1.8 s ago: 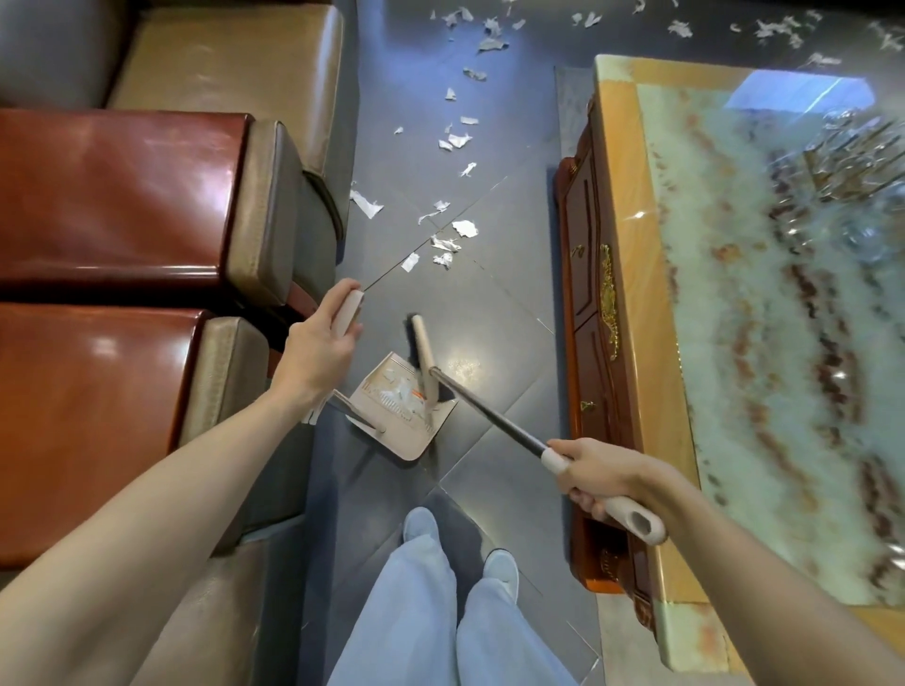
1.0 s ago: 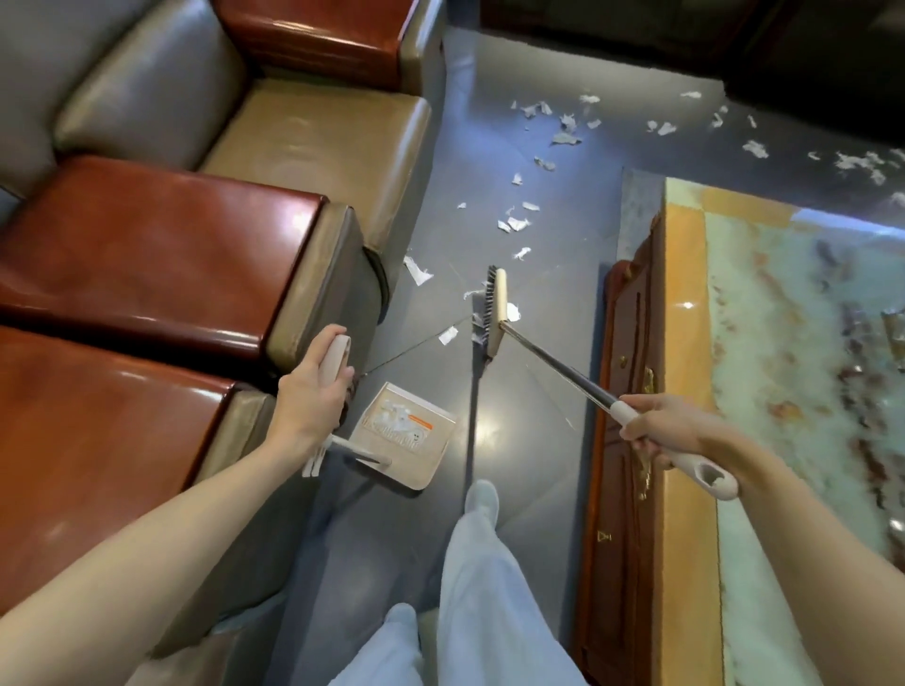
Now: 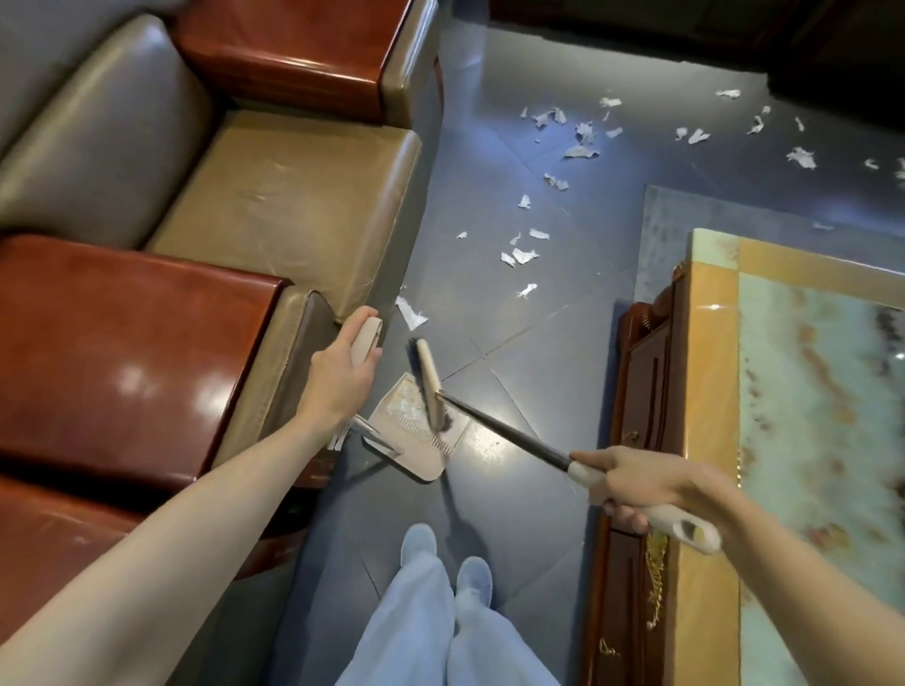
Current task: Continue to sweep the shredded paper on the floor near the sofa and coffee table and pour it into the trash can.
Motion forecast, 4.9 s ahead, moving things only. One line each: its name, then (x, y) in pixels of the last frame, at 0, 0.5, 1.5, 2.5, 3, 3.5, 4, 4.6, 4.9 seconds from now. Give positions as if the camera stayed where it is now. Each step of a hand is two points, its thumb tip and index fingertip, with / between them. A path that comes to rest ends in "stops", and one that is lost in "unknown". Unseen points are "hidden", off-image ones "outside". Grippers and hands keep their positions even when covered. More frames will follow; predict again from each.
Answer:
broom with metal handle: (484, 419) (506, 327) (466, 276) (476, 331) (500, 295) (493, 338) (569, 236) (631, 153) (601, 174)
beige long-handled dustpan: (412, 429) (401, 388) (405, 321) (401, 336) (405, 333) (415, 328) (466, 267) (548, 181) (562, 166)
long white paper scrap: (410, 314) (410, 314) (441, 345) hidden hidden hidden hidden hidden hidden
left hand: (376, 347)/(380, 311) (355, 327)/(356, 291) (349, 267)/(348, 228) (384, 262)/(387, 226) (381, 258)/(383, 223) (386, 247)/(392, 214) (437, 202)/(445, 165) (519, 131)/(522, 105) (528, 101)/(522, 79)
right hand: (594, 500)/(563, 454) (607, 386)/(582, 354) (520, 297)/(516, 293) (541, 392)/(532, 362) (562, 360)/(555, 358) (573, 429)/(561, 398) (638, 316)/(640, 285) (679, 193)/(669, 192) (682, 204)/(652, 192)

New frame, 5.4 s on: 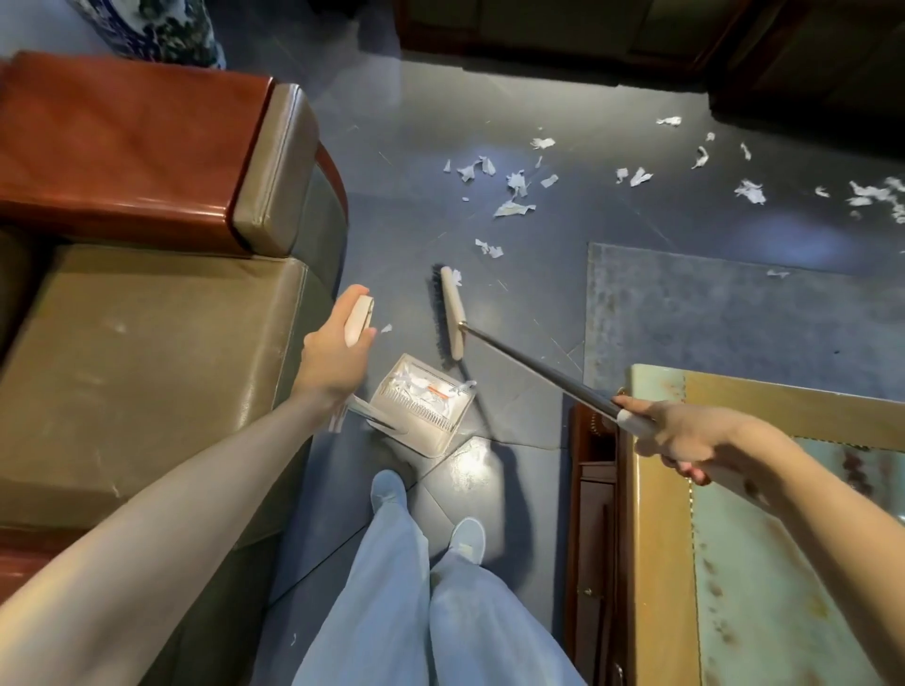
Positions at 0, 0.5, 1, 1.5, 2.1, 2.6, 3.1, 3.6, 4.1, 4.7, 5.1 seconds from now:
broom with metal handle: (518, 356) (466, 414) (398, 312) (356, 335) (503, 152) (499, 177) (495, 123) (582, 57) (529, 54) (480, 21) (510, 28)
beige long-handled dustpan: (420, 406) (369, 410) (298, 380) (280, 348) (398, 208) (438, 152) (427, 111) (458, 44) (445, 19) outside outside
left hand: (371, 323)/(357, 285) (343, 332)/(342, 292) (245, 300)/(236, 262) (242, 255)/(238, 220) (357, 147)/(354, 113) (403, 93)/(403, 66) (401, 54)/(405, 25) outside outside outside outside
right hand: (655, 454)/(609, 393) (555, 524)/(529, 456) (480, 391)/(469, 350) (451, 384)/(427, 358) (572, 207)/(553, 186) (583, 227)/(552, 206) (574, 172)/(564, 158) (614, 100)/(608, 98) (561, 85)/(555, 86) (512, 55)/(519, 55) (520, 58)/(525, 63)

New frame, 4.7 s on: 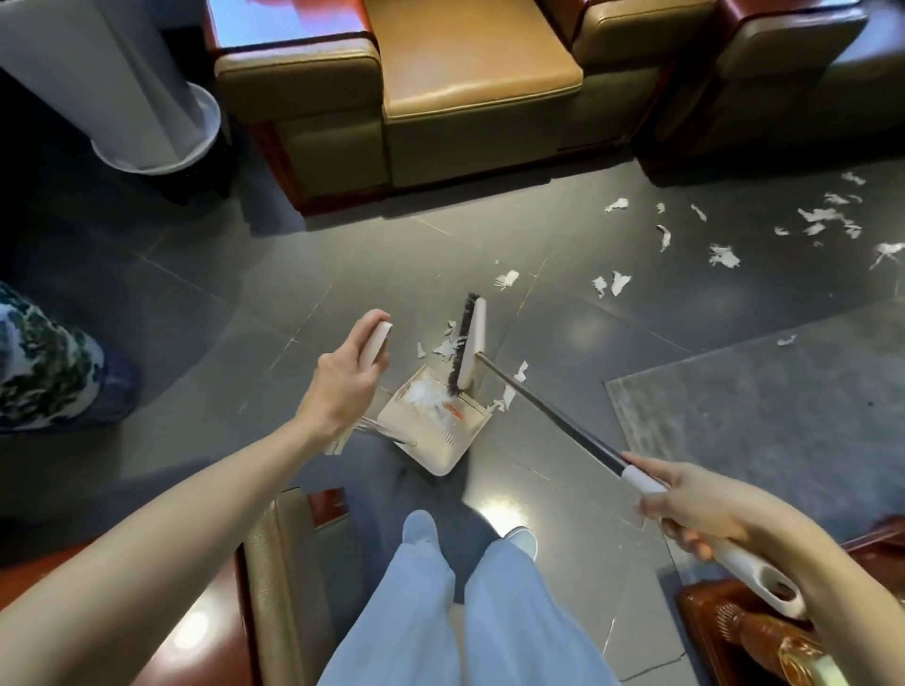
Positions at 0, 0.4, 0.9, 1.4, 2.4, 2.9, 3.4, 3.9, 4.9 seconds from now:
broom with metal handle: (530, 396) (570, 390) (468, 416) (538, 271) (438, 275) (639, 178) (749, 172) (661, 182) (473, 292)
beige long-handled dustpan: (433, 421) (405, 422) (396, 419) (379, 358) (385, 266) (550, 184) (641, 148) (620, 150) (384, 196)
left hand: (385, 351)/(391, 317) (359, 354)/(374, 324) (352, 336)/(363, 309) (314, 277)/(323, 252) (368, 183)/(377, 164) (531, 109)/(539, 89) (630, 79)/(640, 58) (653, 79)/(671, 57) (400, 107)/(426, 97)
right hand: (641, 505)/(618, 453) (641, 488)/(613, 437) (559, 522)/(535, 469) (593, 327)/(580, 314) (519, 341)/(491, 313) (689, 258)/(678, 230) (776, 225)/(768, 211) (707, 241)/(692, 227) (429, 357)/(470, 346)

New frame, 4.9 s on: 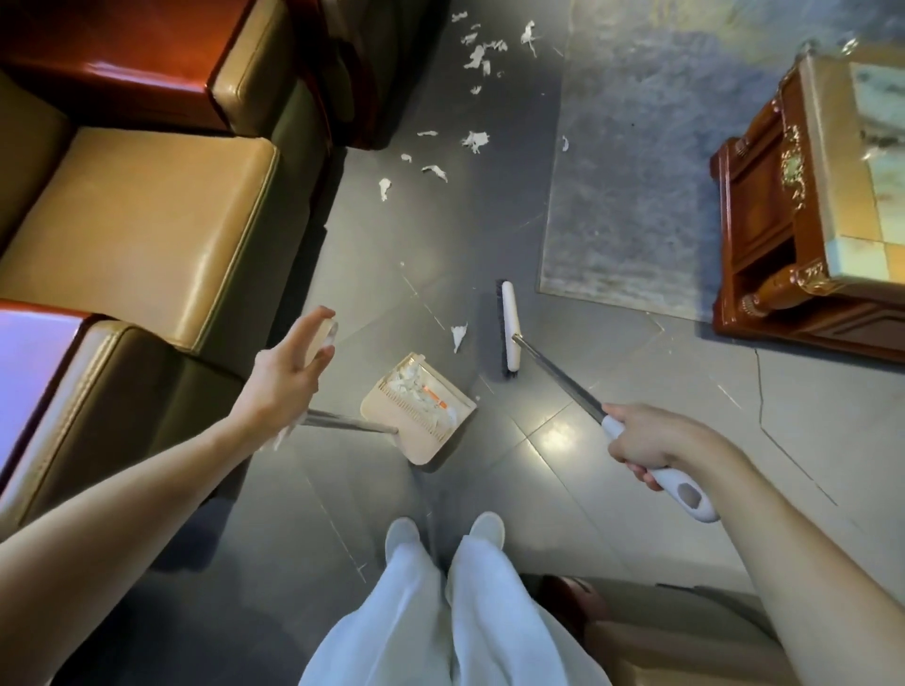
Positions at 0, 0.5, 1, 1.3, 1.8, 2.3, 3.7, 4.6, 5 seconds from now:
broom with metal handle: (550, 369) (454, 440) (474, 362) (447, 338) (419, 292) (465, 178) outside (376, 3) (341, 20)
beige long-handled dustpan: (417, 409) (386, 450) (358, 417) (348, 393) (346, 315) (360, 201) (328, 76) (307, 20) (292, 11)
left hand: (331, 341)/(334, 308) (350, 370)/(351, 337) (309, 341)/(306, 307) (305, 308)/(299, 272) (302, 240)/(300, 211) (305, 135)/(303, 115) (283, 26)/(284, 3) outside outside
right hand: (623, 445)/(600, 398) (504, 527)/(496, 472) (524, 444)/(518, 394) (488, 414)/(482, 407) (519, 345)/(500, 341) (491, 233)/(484, 243) (438, 28)/(428, 27) (415, 37)/(409, 18) (404, 25)/(396, 39)

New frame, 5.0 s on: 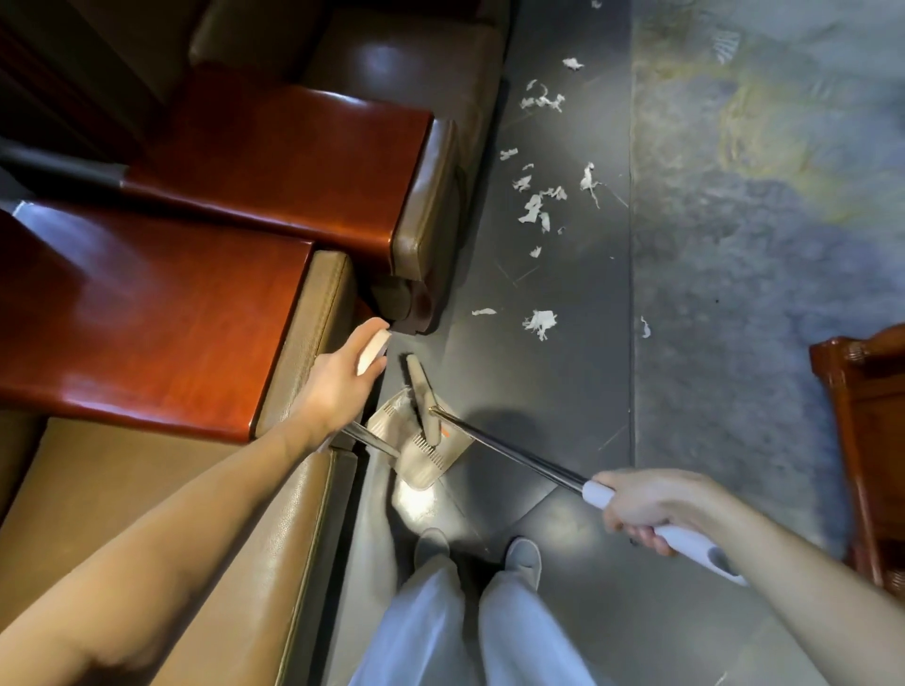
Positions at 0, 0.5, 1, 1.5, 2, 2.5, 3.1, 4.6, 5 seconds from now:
broom with metal handle: (488, 440) (586, 376) (686, 263) (646, 285) (745, 270) (822, 264) (778, 273) (576, 246) (655, 129)
beige long-handled dustpan: (417, 440) (477, 377) (567, 310) (598, 280) (659, 257) (737, 257) (732, 251) (525, 244) (578, 172)
left hand: (382, 354)/(389, 319) (435, 314)/(438, 276) (524, 249)/(525, 218) (561, 214)/(569, 184) (635, 196)/(644, 172) (716, 194)/(732, 179) (704, 186)/(712, 169) (486, 190)/(492, 162) (536, 128)/(537, 103)
right hand: (621, 523)/(596, 516) (709, 491)/(687, 480) (749, 337)/(746, 336) (756, 344)/(737, 349) (849, 365)/(821, 362) (869, 350)/(854, 342) (899, 351)/(844, 340) (677, 292)/(671, 292) (729, 177)/(724, 180)

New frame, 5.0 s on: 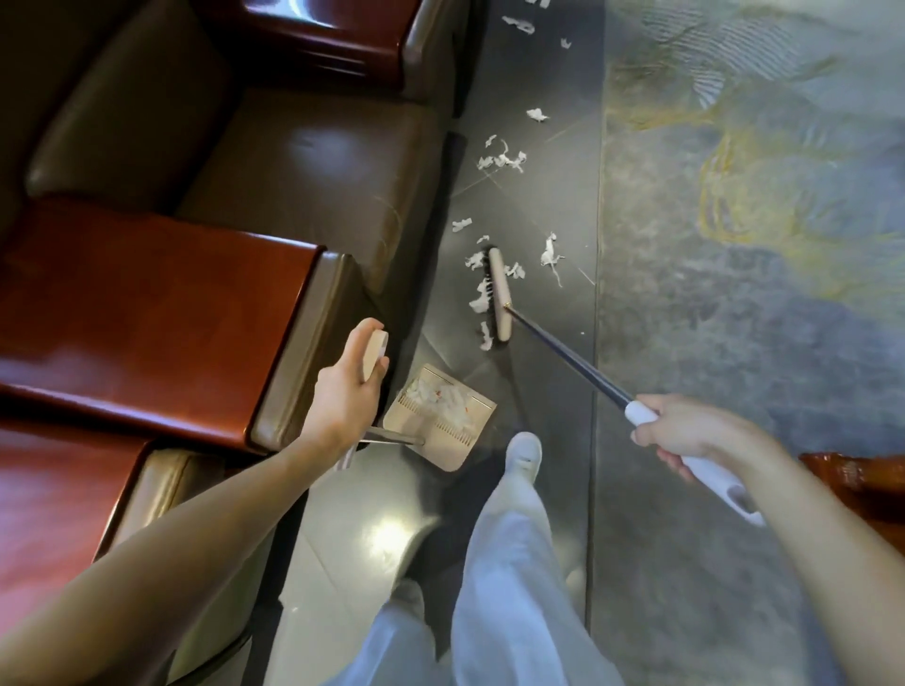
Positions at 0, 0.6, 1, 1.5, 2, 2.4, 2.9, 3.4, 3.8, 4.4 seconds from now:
broom with metal handle: (553, 344) (616, 186) (586, 208) (581, 268) (657, 271) (632, 285) (602, 261) (565, 117) (520, 126) (511, 183)
beige long-handled dustpan: (438, 419) (521, 262) (527, 231) (509, 246) (538, 267) (538, 281) (525, 270) (498, 209) (484, 196) (463, 197)
left hand: (380, 357)/(382, 324) (465, 233)/(468, 204) (481, 205)/(486, 168) (477, 189)/(477, 160) (507, 207)/(511, 174) (510, 211)/(515, 179) (492, 206)/(491, 174) (443, 185)/(441, 156) (413, 182)/(412, 150) (431, 157)/(429, 129)
right hand: (644, 436)/(639, 435) (680, 232)/(668, 237) (680, 242)/(667, 246) (698, 315)/(662, 297) (757, 356)/(734, 335) (695, 360)/(675, 355) (704, 326)/(680, 322) (619, 154)/(616, 159) (571, 156)/(575, 156) (588, 210)/(574, 203)

